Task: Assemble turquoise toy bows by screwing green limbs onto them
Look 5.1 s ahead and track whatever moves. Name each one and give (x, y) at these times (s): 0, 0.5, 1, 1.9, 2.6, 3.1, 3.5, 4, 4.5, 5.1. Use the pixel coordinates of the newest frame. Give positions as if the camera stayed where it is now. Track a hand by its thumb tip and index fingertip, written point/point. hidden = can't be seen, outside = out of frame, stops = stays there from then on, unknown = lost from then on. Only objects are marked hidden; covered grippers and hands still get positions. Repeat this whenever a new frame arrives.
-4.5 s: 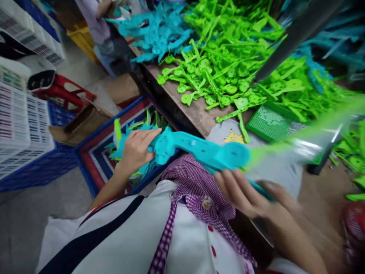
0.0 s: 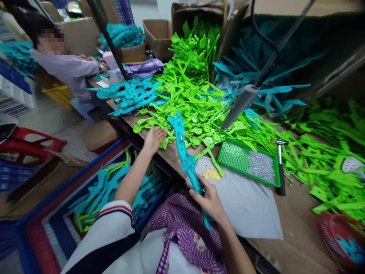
turquoise bow body half: (189, 164) (181, 170) (201, 176) (229, 216) (218, 207) (218, 200) (237, 196) (246, 213) (226, 192) (231, 192)
turquoise bow body half: hidden (146, 101) (157, 97) (160, 98) stops
left hand: (153, 124)/(161, 128) (164, 100)/(165, 105) (169, 115)/(172, 117) (225, 170)/(239, 181) (208, 176)/(210, 172) (203, 167)/(207, 170) (243, 174)/(241, 172) (263, 173)/(259, 176) (210, 214)/(209, 203) (230, 177)/(227, 182)
right hand: (190, 189)/(190, 174) (183, 193)/(183, 179) (202, 200)/(204, 185) (225, 241)/(231, 225) (282, 262)/(278, 267) outside outside (284, 240)/(295, 231) (266, 225)/(264, 220) (273, 226)/(277, 222)

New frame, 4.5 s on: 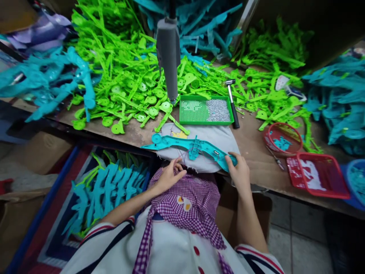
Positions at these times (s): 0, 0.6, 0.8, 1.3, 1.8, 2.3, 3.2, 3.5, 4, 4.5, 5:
turquoise bow body half: (195, 147) (194, 145) (194, 144) (194, 145) (194, 145) (194, 145) (196, 146) (195, 145) (190, 141) (187, 142) (186, 144)
green plastic bow limb: hidden hidden hidden hidden hidden hidden hidden hidden (141, 120) (160, 165) (159, 162)
left hand: (184, 170)/(182, 162) (185, 131)/(186, 137) (186, 133)/(186, 137) (181, 144)/(183, 145) (180, 139)/(181, 141) (180, 137)/(180, 141) (140, 129)/(137, 129) (159, 119)/(158, 114) (144, 126)/(148, 121) (147, 147)/(154, 146) (152, 129)/(152, 129)
right hand: (226, 156)/(227, 153) (230, 154)/(234, 150) (210, 164)/(210, 162) (238, 152)/(230, 144) (216, 140)/(208, 150) (215, 142)/(217, 133) (187, 149)/(186, 140) (187, 148)/(186, 141) (178, 150)/(171, 133) (189, 171)/(187, 170) (184, 171)/(183, 172)

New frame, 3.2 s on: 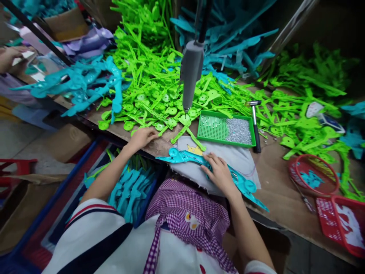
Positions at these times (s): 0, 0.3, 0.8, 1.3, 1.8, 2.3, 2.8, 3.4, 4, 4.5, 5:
turquoise bow body half: (211, 165) (210, 164) (210, 164) (207, 164) (206, 166) (206, 166) (202, 164) (208, 164) (210, 164) (212, 166) (209, 164)
green plastic bow limb: hidden hidden (162, 132) (174, 182) (174, 179) (174, 145) (169, 140) stops
left hand: (158, 138)/(155, 137) (178, 132)/(178, 127) (164, 138)/(168, 133) (164, 161)/(170, 160) (169, 140)/(168, 140) (172, 175)/(174, 171) (164, 161)/(163, 159) (164, 159)/(161, 159) (182, 200)/(185, 190) (179, 181)/(179, 181) (153, 150)/(154, 151)
right hand: (202, 167)/(201, 157) (202, 166)/(201, 157) (196, 170)/(193, 154) (204, 196)/(202, 193) (199, 194)/(198, 195) (183, 167)/(181, 165) (173, 158)/(174, 158) (175, 156)/(173, 144) (173, 157)/(170, 141) (172, 158)/(168, 145) (195, 171)/(190, 163)

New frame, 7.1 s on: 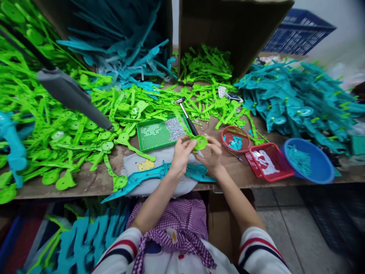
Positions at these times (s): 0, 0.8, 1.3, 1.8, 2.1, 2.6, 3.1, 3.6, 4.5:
green plastic bow limb: (191, 133) (165, 131) (165, 117) (167, 117) (164, 117) (159, 117) (146, 111) (153, 114) (204, 120)
green plastic bow limb: hidden (254, 96) (235, 125) (213, 152) (213, 152) (213, 153) (213, 154) (207, 152) (207, 152)
left hand: (196, 140)/(187, 138) (173, 145)/(165, 141) (172, 129)/(165, 125) (169, 128)/(167, 125) (166, 129)/(164, 126) (161, 128)/(159, 125) (150, 121)/(147, 118) (156, 124)/(153, 121) (207, 134)/(203, 128)
right hand: (195, 156)/(207, 146) (245, 100)/(244, 95) (246, 113)/(244, 108) (213, 147)/(214, 144) (212, 145)/(213, 142) (212, 146)/(214, 142) (212, 145)/(215, 141) (213, 147)/(216, 140) (239, 143)/(242, 126)

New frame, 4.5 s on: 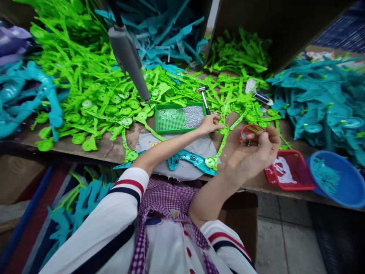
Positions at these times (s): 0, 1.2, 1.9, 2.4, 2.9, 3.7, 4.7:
green plastic bow limb: (125, 144) (125, 144) (125, 144) (125, 144) (135, 150) (136, 152) (138, 152)
green plastic bow limb: (225, 113) (218, 119) stops
left hand: (225, 127)/(221, 121) (120, 150)/(118, 143) (107, 162)/(111, 161) (123, 137)/(123, 135) (138, 145)/(133, 134) (138, 146)/(139, 140) (138, 139)/(137, 132)
right hand: (262, 138)/(270, 121) (171, 165)/(163, 158) (109, 165)/(103, 161) (134, 134)/(138, 136) (140, 138)/(142, 140) stops

